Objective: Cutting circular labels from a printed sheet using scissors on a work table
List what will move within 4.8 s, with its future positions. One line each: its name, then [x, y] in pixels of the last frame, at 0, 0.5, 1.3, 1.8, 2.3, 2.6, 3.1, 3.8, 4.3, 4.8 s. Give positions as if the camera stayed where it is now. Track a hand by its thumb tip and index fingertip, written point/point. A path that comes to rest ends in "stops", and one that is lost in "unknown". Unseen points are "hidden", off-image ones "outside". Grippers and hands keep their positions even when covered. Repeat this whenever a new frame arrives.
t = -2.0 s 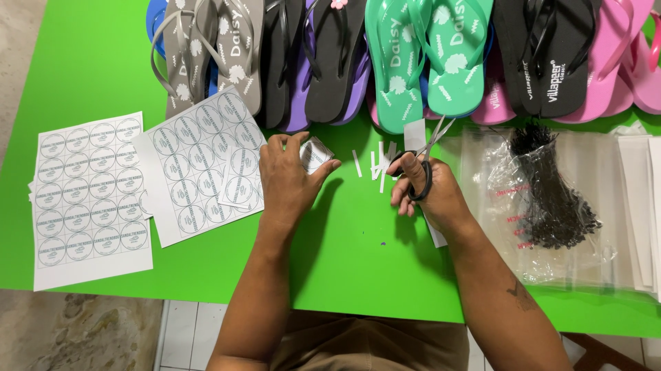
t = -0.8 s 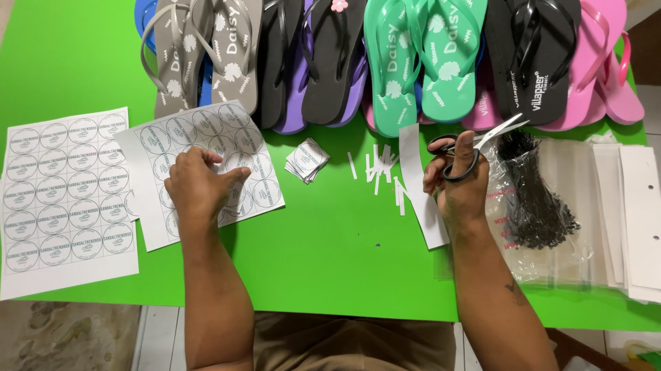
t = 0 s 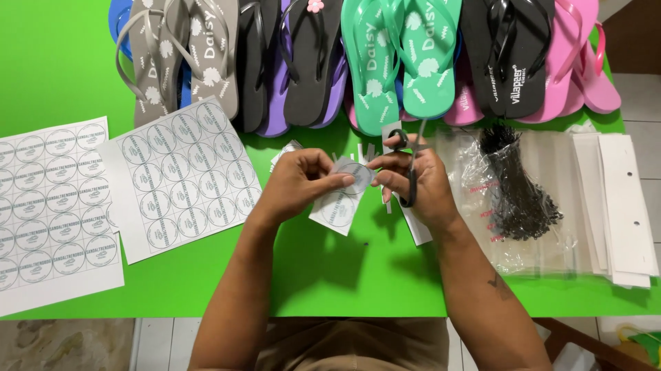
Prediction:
black-handled scissors: [410, 165] [436, 154] [388, 175] [371, 196] [372, 193] stops
printed paper label piece: [342, 195] [377, 150] [341, 126] [360, 143] [364, 148] [365, 148] [366, 148] [361, 146] stops
left hand: [351, 183]/[338, 180] [365, 156]/[359, 148] [332, 138]/[328, 147] [350, 149]/[348, 153] [357, 153]/[352, 159] [356, 153]/[352, 158] [356, 154]/[352, 160] [352, 150]/[347, 154] stops
right hand: [377, 176]/[388, 144] [401, 143]/[428, 133] [368, 176]/[369, 188] [355, 199]/[356, 217] [348, 192]/[360, 235] [348, 193]/[361, 235] [352, 194]/[362, 215] [349, 193]/[365, 221] stops

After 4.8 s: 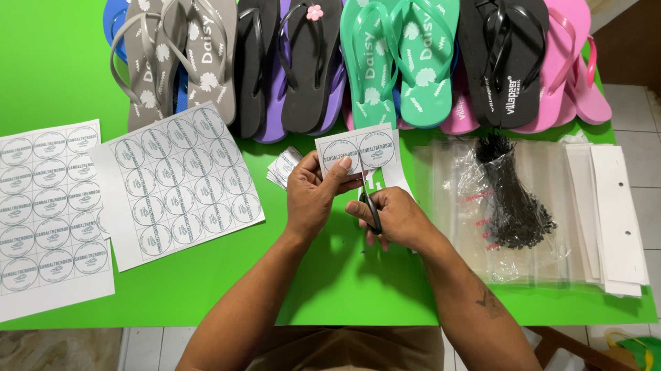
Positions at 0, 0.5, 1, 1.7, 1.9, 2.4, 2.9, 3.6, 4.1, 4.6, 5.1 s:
printed paper label piece: [355, 151] [351, 157] [357, 162] [356, 161] [354, 161] [358, 167] [360, 168] [357, 167] [361, 173] stops
left hand: [346, 157]/[343, 159] [344, 155]/[340, 155] [351, 158]/[346, 159] [348, 157]/[344, 158] [346, 157]/[343, 158] [353, 159]/[348, 159] [354, 162]/[348, 163] [355, 160]/[348, 163] [355, 167]/[346, 172] stops

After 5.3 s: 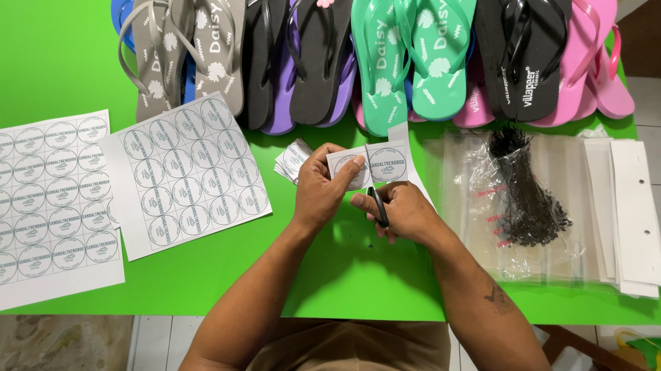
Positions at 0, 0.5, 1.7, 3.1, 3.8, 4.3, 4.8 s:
black-handled scissors: [374, 191] [369, 200] [420, 163] [423, 166] [378, 190] [373, 196] [374, 195]
printed paper label piece: [367, 166] [343, 171] [220, 139] [235, 162] stops
square printed paper label: hidden [374, 157] [378, 155] [356, 153] [344, 146] [352, 153] [354, 155]
left hand: [361, 159]/[355, 162] [362, 159]/[344, 147] [222, 136]/[221, 124] [361, 159]/[352, 164] [353, 151]/[347, 153] [358, 158]/[349, 165] [360, 161]/[351, 168]
right hand: [351, 197]/[372, 221] [346, 210]/[371, 229] [389, 162]/[411, 144] [387, 162]/[406, 146] [363, 192]/[361, 214] [353, 203]/[366, 221] [353, 201]/[365, 219]

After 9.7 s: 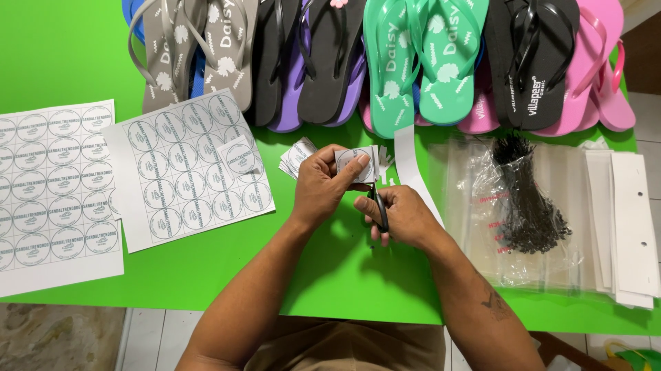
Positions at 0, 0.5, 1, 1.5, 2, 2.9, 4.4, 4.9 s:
black-handled scissors: [376, 193] [375, 191] [376, 191] [376, 191] [376, 192] [393, 178] stops
square printed paper label: [354, 165] [354, 164] [353, 164] [354, 167] [354, 168] [338, 155] [295, 159] [295, 159]
left hand: [369, 158]/[364, 160] [369, 157]/[364, 160] [369, 157]/[364, 160] [367, 157]/[362, 159] [366, 159]/[363, 160] [351, 141]/[347, 143] [240, 172]/[209, 150] [307, 180]/[263, 154]
right hand: [353, 198]/[369, 223] [352, 197]/[369, 223] [353, 197]/[370, 223] [351, 199]/[369, 223] [350, 198]/[369, 223] [371, 173]/[375, 205] [375, 177]/[382, 191] [372, 180]/[378, 191]

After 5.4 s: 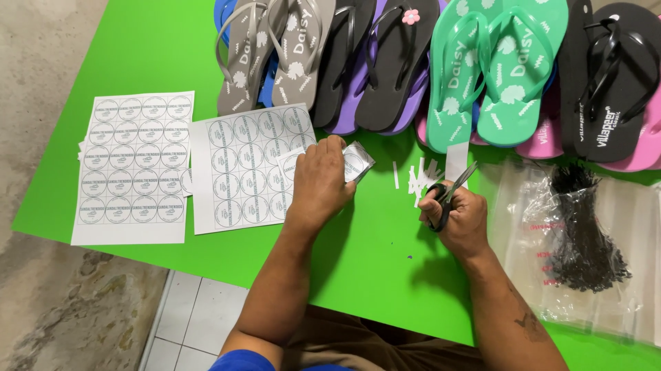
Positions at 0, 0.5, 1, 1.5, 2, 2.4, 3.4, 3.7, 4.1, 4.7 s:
black-handled scissors: [447, 195] [449, 195] [442, 196] [453, 192] [486, 184] [462, 186] [432, 203] stops
printed paper label piece: [288, 165] [288, 165] [299, 166] [408, 201] [429, 170] [413, 146] [424, 157] stops
left hand: [348, 184]/[340, 148] [290, 169]/[278, 141] [305, 183]/[292, 159] [409, 208]/[420, 164] [436, 184]/[429, 182] [414, 154]/[408, 160] [424, 164]/[415, 173] stops
right hand: [418, 197]/[424, 205] [418, 196]/[427, 204] [414, 197]/[421, 206] [419, 193]/[445, 177] [445, 176]/[476, 170] [431, 181]/[435, 183] [412, 204]/[416, 225] [411, 204]/[416, 224] [412, 203]/[418, 223] [410, 199]/[414, 226]

